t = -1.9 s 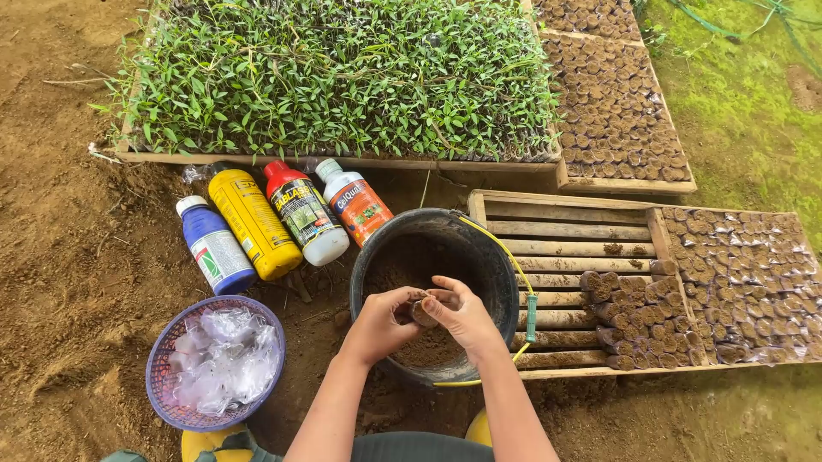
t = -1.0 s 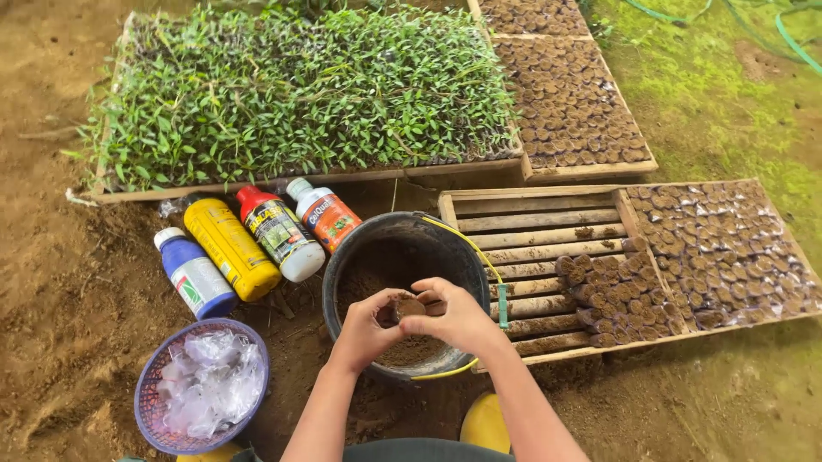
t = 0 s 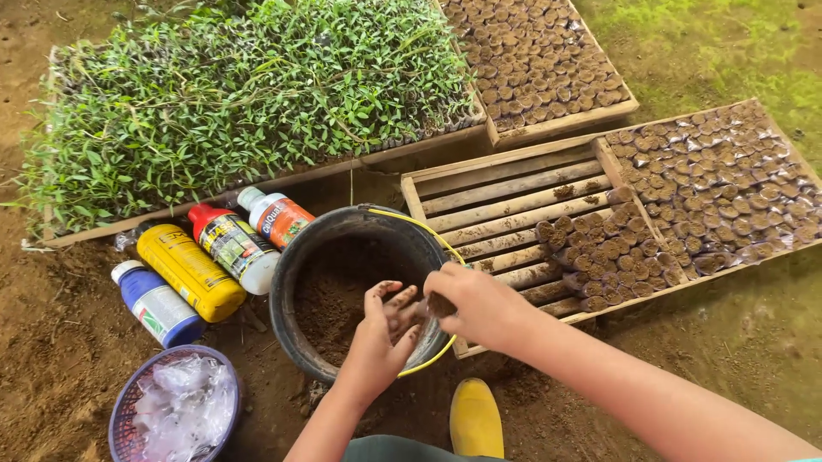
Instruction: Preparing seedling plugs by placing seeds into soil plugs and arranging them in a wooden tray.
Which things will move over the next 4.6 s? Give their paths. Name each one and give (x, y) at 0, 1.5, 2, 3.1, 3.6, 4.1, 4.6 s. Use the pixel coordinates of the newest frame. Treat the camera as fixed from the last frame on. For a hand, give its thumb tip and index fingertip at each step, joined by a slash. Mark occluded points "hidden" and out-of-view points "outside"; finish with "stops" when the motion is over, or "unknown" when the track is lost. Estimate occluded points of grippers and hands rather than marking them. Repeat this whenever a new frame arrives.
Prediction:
small soil-filled plastic bag: (438, 305) (472, 345) stops
left hand: (421, 327)/(402, 290) (357, 340)/(371, 343) (350, 351)/(368, 349) (351, 350)/(369, 349) (468, 430)/(474, 397) (460, 370)/(455, 346) (442, 403)/(436, 373)
right hand: (448, 320)/(434, 302) (486, 351)/(476, 339) (498, 343)/(470, 328) (469, 330)/(483, 333) (512, 319)/(516, 334) (511, 288)/(508, 296) (501, 313)/(512, 336)

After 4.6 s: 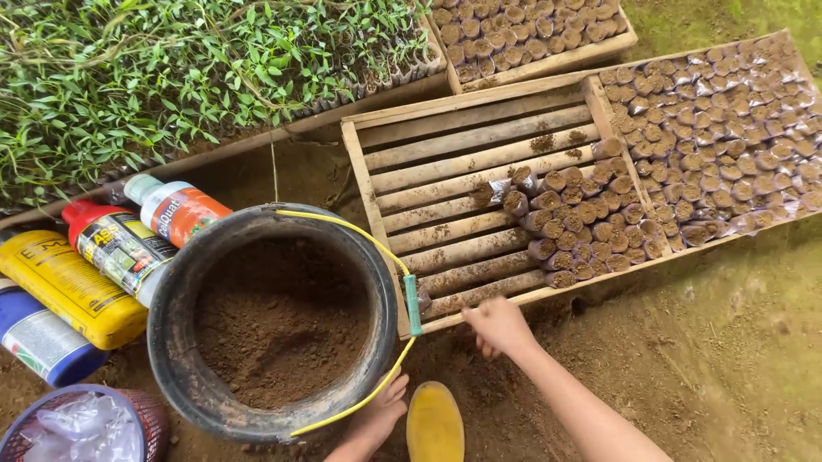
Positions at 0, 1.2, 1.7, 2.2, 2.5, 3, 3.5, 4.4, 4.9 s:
small soil-filled plastic bag: (421, 302) (427, 322) (438, 308) (449, 294) (456, 286) (283, 366) (245, 362) (241, 374) (257, 353)
left hand: (402, 408)/(399, 370) (400, 370)/(400, 350) (378, 373)/(385, 359) (406, 399)/(406, 380) (413, 422)/(432, 400) (300, 382)/(288, 337) (262, 361)/(248, 336) (280, 369)/(263, 337) (271, 361)/(258, 332)
right hand: (465, 311)/(476, 340) (435, 325)/(425, 323) (421, 319)/(413, 313) (422, 314)/(422, 319) (467, 282)/(460, 282) (281, 340)/(293, 351) (320, 340)/(314, 346) (239, 370)/(197, 370) (335, 364)/(333, 367)

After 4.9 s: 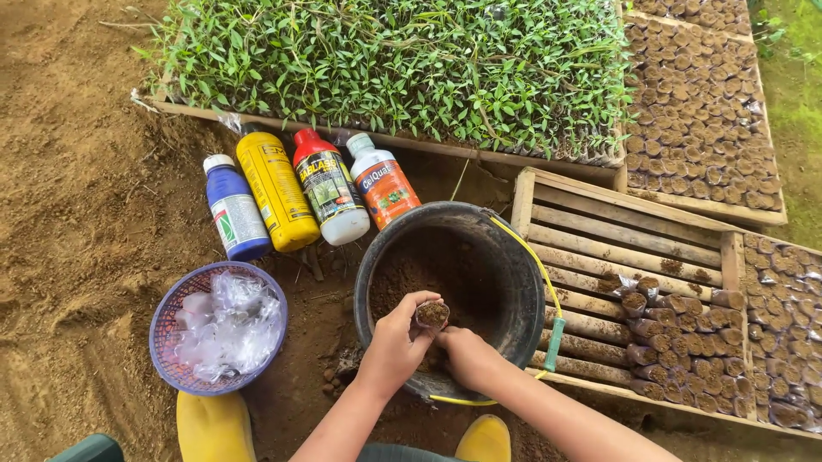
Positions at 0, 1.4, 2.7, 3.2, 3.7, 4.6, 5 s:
small soil-filled plastic bag: (430, 316) (423, 329) (433, 327) (426, 329) (432, 327) (439, 325) (447, 332)
left hand: (436, 327)/(439, 300) (425, 342)/(442, 305) (437, 337)/(444, 309) (436, 337)/(446, 306) (439, 339)/(445, 310) (429, 334)/(432, 294) (430, 344)/(430, 278)
right hand: (443, 357)/(438, 358) (425, 317)/(429, 288) (427, 338)/(423, 302) (425, 327)/(422, 302) (428, 337)/(423, 304) (445, 346)/(438, 289) (454, 347)/(440, 320)

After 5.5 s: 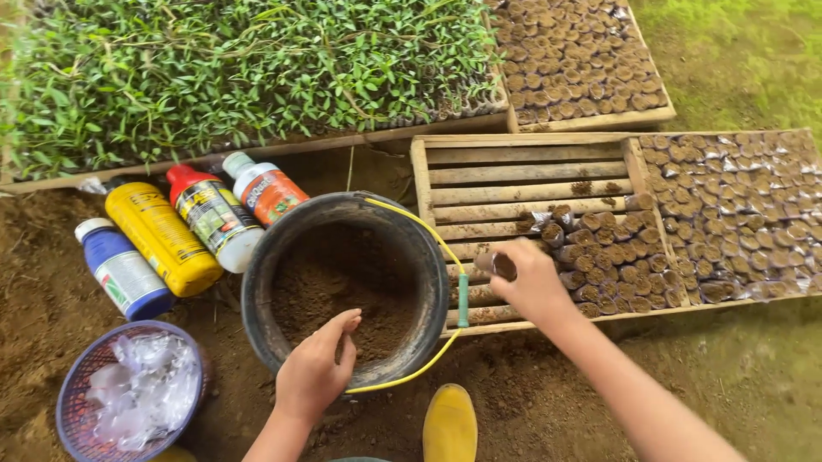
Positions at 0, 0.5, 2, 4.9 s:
black bucket with yellow handle: (345, 293) (345, 293) (362, 258) (418, 245)
left hand: (347, 341)/(356, 313) (346, 341)/(358, 318) (298, 311)/(290, 288) (282, 265)/(292, 239)
right hand: (495, 280)/(484, 262) (466, 328)/(453, 321) (447, 246)/(449, 235) (480, 248)/(485, 240)

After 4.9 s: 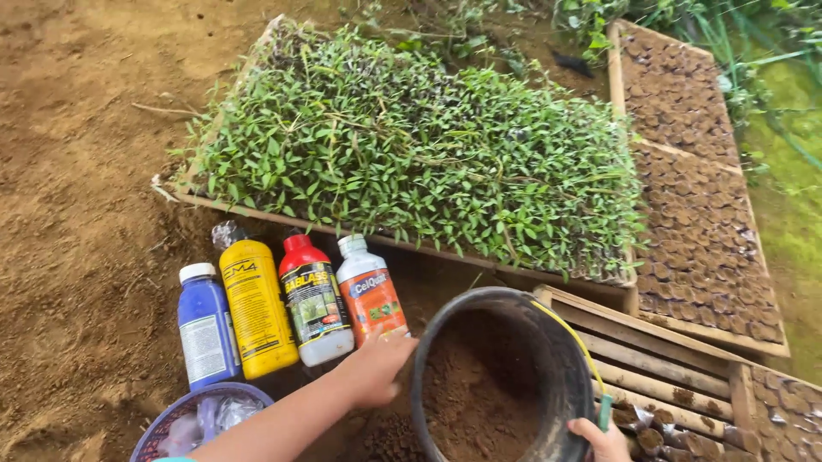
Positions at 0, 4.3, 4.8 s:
black bucket with yellow handle: (503, 382) (496, 365) (496, 365)
small clear plastic bag: hidden (352, 413) outside
right hand: (573, 420)/(577, 410) (376, 399)/(367, 401) outside

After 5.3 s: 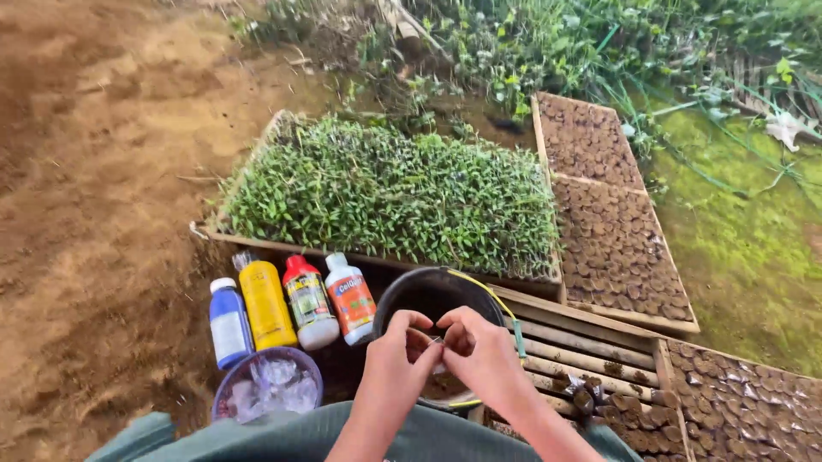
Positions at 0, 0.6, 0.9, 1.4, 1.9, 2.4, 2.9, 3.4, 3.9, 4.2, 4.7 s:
small clear plastic bag: (435, 346) (425, 317) (419, 342) (430, 342) (426, 338) (419, 344) (426, 339) (425, 342) (424, 339) stops
left hand: (435, 351)/(430, 335) (416, 318)/(428, 322) (417, 337)/(420, 331) (423, 350)/(428, 338) stops
right hand: (443, 354)/(438, 334) (448, 347)/(444, 341) (414, 363)/(415, 350) (442, 340)/(442, 334) (433, 332)/(429, 327) (444, 347)/(440, 339) (435, 339)/(435, 342) (434, 347)/(432, 341) (434, 336)/(433, 327) (443, 345)/(442, 337) (438, 340)/(433, 333)

